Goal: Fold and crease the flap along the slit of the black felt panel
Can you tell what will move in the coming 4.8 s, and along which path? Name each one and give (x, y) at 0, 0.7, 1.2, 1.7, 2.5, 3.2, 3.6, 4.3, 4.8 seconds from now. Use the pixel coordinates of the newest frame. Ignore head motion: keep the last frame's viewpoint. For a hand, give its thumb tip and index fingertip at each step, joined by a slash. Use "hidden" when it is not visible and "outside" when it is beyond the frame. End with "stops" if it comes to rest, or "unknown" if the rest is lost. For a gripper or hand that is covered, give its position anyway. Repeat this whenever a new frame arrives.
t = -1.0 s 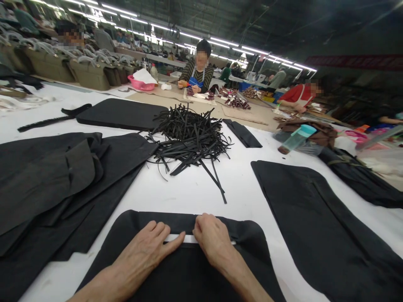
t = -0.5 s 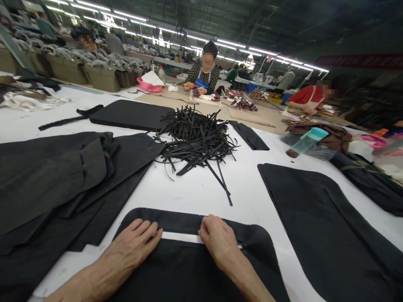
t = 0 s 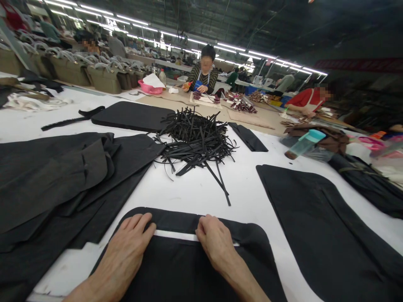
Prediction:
left hand: (136, 236)/(155, 229) (172, 247)/(187, 236) (178, 252)/(191, 236) (182, 253)/(198, 234) (204, 247)/(218, 233) (208, 245)/(223, 233) (211, 239)/(231, 233) (171, 241)/(188, 232) (180, 254)/(195, 245)
right hand: (203, 227)/(200, 233) (225, 234)/(223, 240) (228, 230)/(226, 236) (227, 229)/(224, 232) (228, 228)/(227, 234) (237, 237)/(237, 237) (239, 236)/(238, 233) (242, 236)/(240, 237) (202, 256)/(196, 250)

